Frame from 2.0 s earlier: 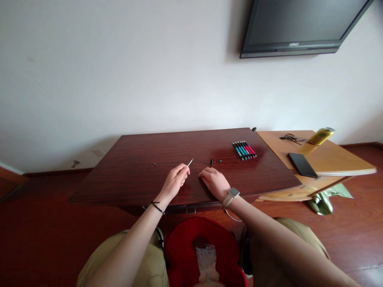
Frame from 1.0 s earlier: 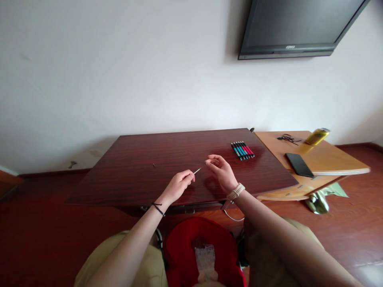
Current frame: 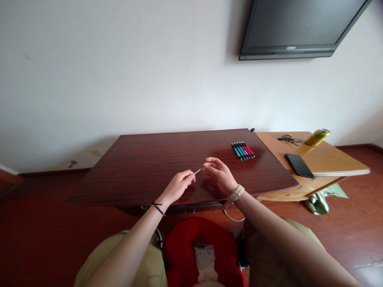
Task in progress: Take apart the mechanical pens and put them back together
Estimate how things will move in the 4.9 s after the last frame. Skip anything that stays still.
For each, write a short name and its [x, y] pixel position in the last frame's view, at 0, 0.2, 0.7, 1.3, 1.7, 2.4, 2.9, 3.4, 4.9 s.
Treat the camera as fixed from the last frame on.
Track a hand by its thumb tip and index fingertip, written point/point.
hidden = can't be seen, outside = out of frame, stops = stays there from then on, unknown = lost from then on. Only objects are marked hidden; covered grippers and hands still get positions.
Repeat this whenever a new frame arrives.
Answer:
teal mechanical pen: [196, 172] [196, 172] [196, 172] [196, 171] [196, 171] [192, 165] [188, 164] [195, 169] [200, 172]
black pen grip section: [211, 162] [211, 162] [211, 162] [211, 162] hidden hidden [215, 162] [213, 160] [205, 169]
left hand: [194, 175]/[194, 183] [194, 175]/[194, 183] [195, 175]/[194, 183] [194, 174]/[194, 182] [194, 174]/[194, 182] [191, 171]/[192, 176] [186, 168]/[188, 166] [193, 173]/[192, 172] [199, 174]/[198, 174]
right hand: [206, 166]/[208, 161] [206, 167]/[208, 161] [200, 175]/[201, 166] [209, 168]/[206, 159] [208, 171]/[205, 162] [214, 167]/[210, 167] [215, 164]/[215, 158] [217, 162]/[217, 158] [205, 172]/[204, 169]

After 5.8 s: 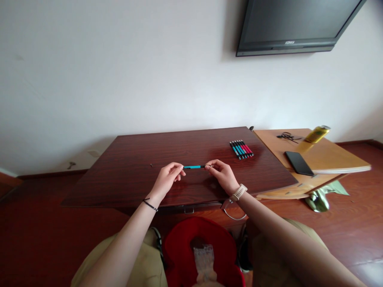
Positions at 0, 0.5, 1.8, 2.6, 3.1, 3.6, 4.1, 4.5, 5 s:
teal mechanical pen: [194, 167] [193, 167] [193, 167] [193, 167] [196, 172] [196, 168] [204, 168] [228, 152] [224, 159]
left hand: [183, 166]/[183, 170] [183, 166]/[183, 166] [183, 166]/[183, 166] [184, 167]/[184, 166] [189, 173]/[188, 171] [186, 169]/[186, 167] [194, 178]/[195, 175] [190, 177]/[192, 176] [191, 177]/[192, 177]
right hand: [206, 167]/[207, 167] [206, 167]/[207, 172] [204, 169]/[205, 167] [205, 166]/[204, 174] [205, 168]/[205, 179] [208, 165]/[208, 171] [212, 162]/[209, 162] [236, 146]/[232, 143] [225, 153]/[222, 151]

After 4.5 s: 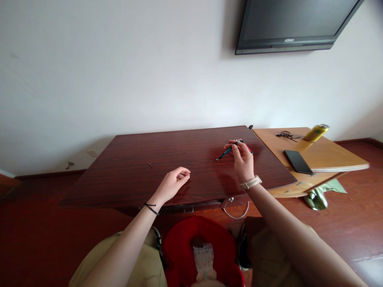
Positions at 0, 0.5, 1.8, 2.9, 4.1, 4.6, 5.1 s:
teal mechanical pen: [227, 151] [223, 158] [219, 157] [202, 160] [210, 163] stops
left hand: [189, 176]/[191, 175] [189, 177]/[191, 177] [188, 176]/[189, 177] [192, 175]/[194, 175] [191, 169]/[192, 170] stops
right hand: [235, 146]/[231, 142] [224, 152]/[221, 150] [217, 160]/[217, 160] [201, 164]/[200, 165] [205, 160]/[204, 164] [204, 163]/[201, 164] [204, 163]/[201, 165]

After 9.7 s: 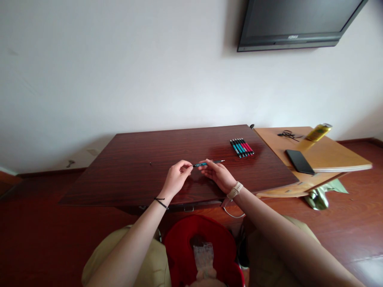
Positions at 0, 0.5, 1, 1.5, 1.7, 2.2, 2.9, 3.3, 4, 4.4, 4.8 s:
teal mechanical pen: [207, 164] [207, 164] [207, 164] [207, 164] [207, 164] [207, 163] [208, 165] [209, 165] [214, 162] [216, 160] [211, 160]
left hand: [192, 167]/[192, 169] [193, 168]/[192, 168] [192, 167]/[192, 169] [191, 167]/[192, 169] [192, 167]/[192, 169] [193, 166]/[193, 170] [193, 170]/[192, 172] [191, 170]/[191, 171] [165, 166]/[165, 160] [153, 169]/[157, 163] [160, 169]/[163, 171]

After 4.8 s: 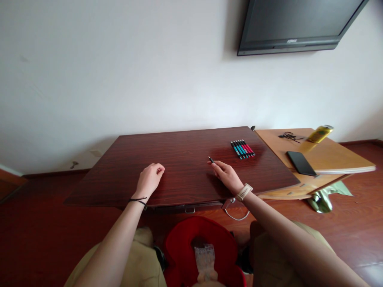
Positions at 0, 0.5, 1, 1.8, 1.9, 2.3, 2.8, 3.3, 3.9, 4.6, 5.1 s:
teal mechanical pen: [212, 162] [203, 172] [204, 174] [205, 176] [205, 176] [203, 172] [200, 166] stops
small silver pen tip: hidden [183, 170] [191, 171] hidden hidden hidden hidden hidden hidden hidden hidden
left hand: [163, 171]/[165, 172] [183, 172]/[183, 171] [191, 172]/[191, 172] [194, 176]/[194, 176] [195, 177]/[195, 176] [191, 172]/[191, 171] [188, 168]/[187, 167] stops
right hand: [213, 165]/[208, 165] [203, 174]/[200, 171] [203, 176]/[199, 173] [204, 178]/[199, 176] [204, 178]/[199, 176] [206, 175]/[203, 169] [212, 166]/[210, 165] [214, 163]/[212, 164] [215, 163]/[213, 167] [216, 162]/[216, 167] [217, 163]/[219, 171]

